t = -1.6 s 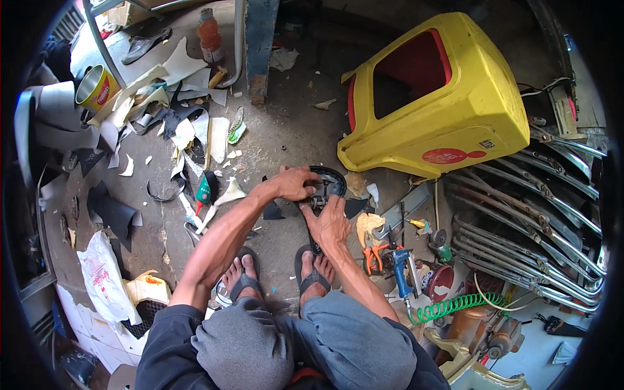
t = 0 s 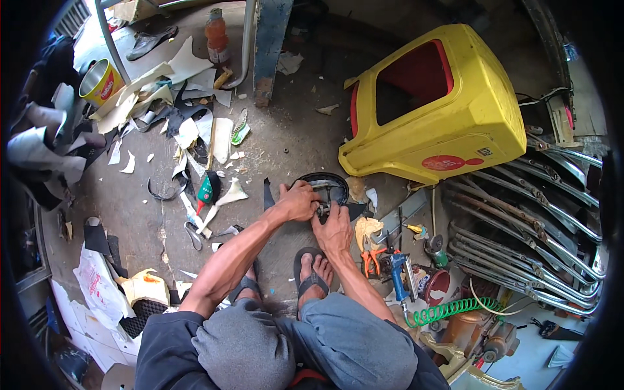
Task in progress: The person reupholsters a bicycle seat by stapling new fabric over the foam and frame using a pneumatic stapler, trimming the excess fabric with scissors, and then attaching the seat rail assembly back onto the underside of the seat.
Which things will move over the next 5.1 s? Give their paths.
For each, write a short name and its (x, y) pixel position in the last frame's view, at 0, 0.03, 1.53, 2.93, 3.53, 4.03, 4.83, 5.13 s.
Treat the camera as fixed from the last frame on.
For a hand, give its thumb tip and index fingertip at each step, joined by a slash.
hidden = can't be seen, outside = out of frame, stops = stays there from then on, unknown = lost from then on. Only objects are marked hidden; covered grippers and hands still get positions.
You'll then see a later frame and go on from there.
left hand: (314, 207)/(317, 201) (314, 206)/(317, 201) (330, 218)/(330, 207) (329, 219)/(328, 204) (309, 222)/(306, 212) stops
right hand: (314, 215)/(333, 202) (314, 215)/(333, 202) (338, 198)/(340, 193) (333, 214)/(334, 209) stops

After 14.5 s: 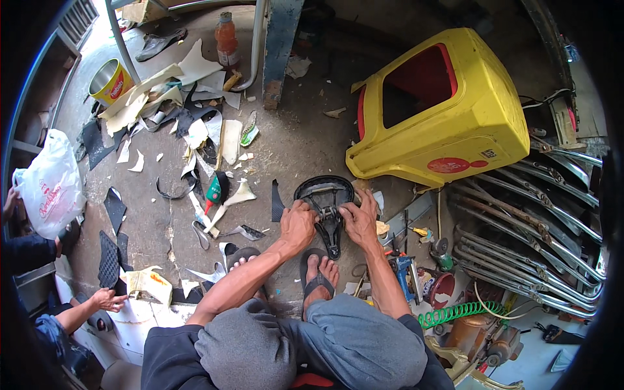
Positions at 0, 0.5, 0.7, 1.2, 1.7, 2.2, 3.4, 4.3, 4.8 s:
black bicycle seat with rails: (326, 209) (326, 208) (325, 209) (325, 208) (325, 209) (327, 208) (278, 184) (251, 157) (257, 161)
orange-handled pliers: hidden hidden hidden hidden (369, 263) hidden (376, 246) (293, 221) (285, 225)
left hand: (315, 221)/(313, 220) (317, 221)/(313, 219) (316, 220)/(313, 220) (316, 220)/(314, 219) (314, 223)/(313, 221) (315, 220)/(313, 219) (269, 175)/(275, 171) (242, 170)/(229, 153) (254, 176)/(238, 158)
right hand: (341, 211)/(342, 207) (341, 209)/(345, 205) (341, 210)/(343, 206) (342, 208)/(343, 204) (342, 210)/(343, 204) (343, 207)/(345, 201) (367, 261)/(380, 243) (293, 246)/(286, 221) (290, 247)/(285, 217)

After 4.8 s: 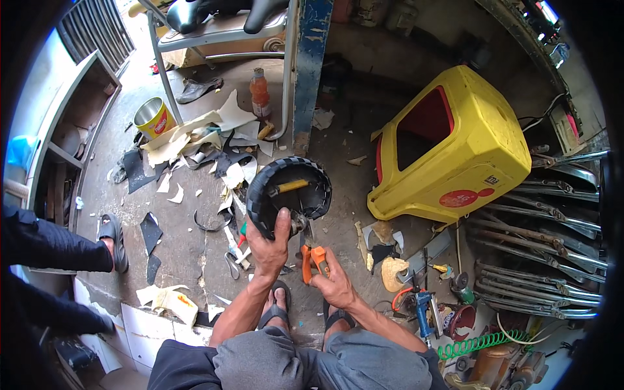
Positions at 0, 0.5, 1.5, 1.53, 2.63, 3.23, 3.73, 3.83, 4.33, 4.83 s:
black bicycle seat with rails: (289, 199) (290, 201) (287, 209) (286, 209) (297, 210) (298, 210) (313, 216) (307, 204) (316, 215) (303, 213)
orange-handled pliers: (311, 254) (316, 257) (314, 256) (313, 256) (320, 258) (320, 259) (326, 261) (326, 257) (327, 266) (325, 259)
left hand: (286, 211)/(272, 196) (283, 206)/(274, 196) (279, 220)/(275, 211) (278, 218)/(275, 210) (292, 220)/(280, 208) (288, 218)/(279, 206) (305, 232)/(293, 207) (302, 216)/(286, 197) (309, 230)/(294, 207) (293, 217)/(284, 207)
right hand: (314, 276)/(311, 251) (316, 281)/(310, 264) (314, 286)/(307, 261) (314, 286)/(307, 261) (319, 282)/(313, 267) (320, 285)/(312, 266) (327, 281)/(319, 273) (326, 279)/(317, 265) (330, 278)/(324, 270) (318, 282)/(313, 268)

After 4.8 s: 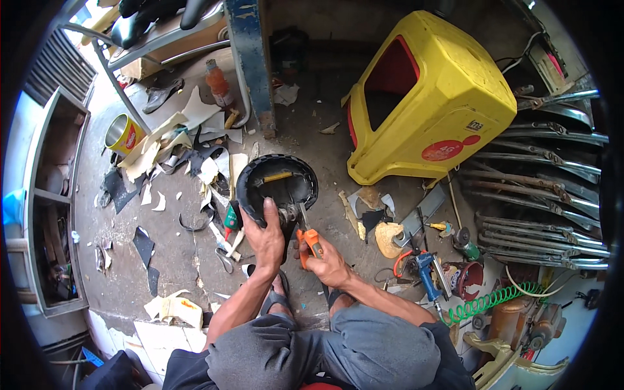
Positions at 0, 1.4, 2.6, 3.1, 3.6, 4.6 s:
black bicycle seat with rails: (278, 194) (310, 223) (331, 255) stops
orange-handled pliers: (308, 237) (329, 270) stops
small metal wrench: hidden (381, 282) (336, 275) (335, 277) (337, 281) (341, 279)
left hand: (266, 200)/(258, 192) (292, 201)/(292, 209) (340, 240)/(334, 236) (339, 241)/(332, 237) (338, 242)/(334, 237) (344, 243)/(339, 237)
right hand: (308, 262)/(301, 248) (386, 282)/(392, 279) (351, 286)/(342, 273) (352, 292)/(342, 275) (359, 295)/(346, 281) (361, 294)/(350, 280)

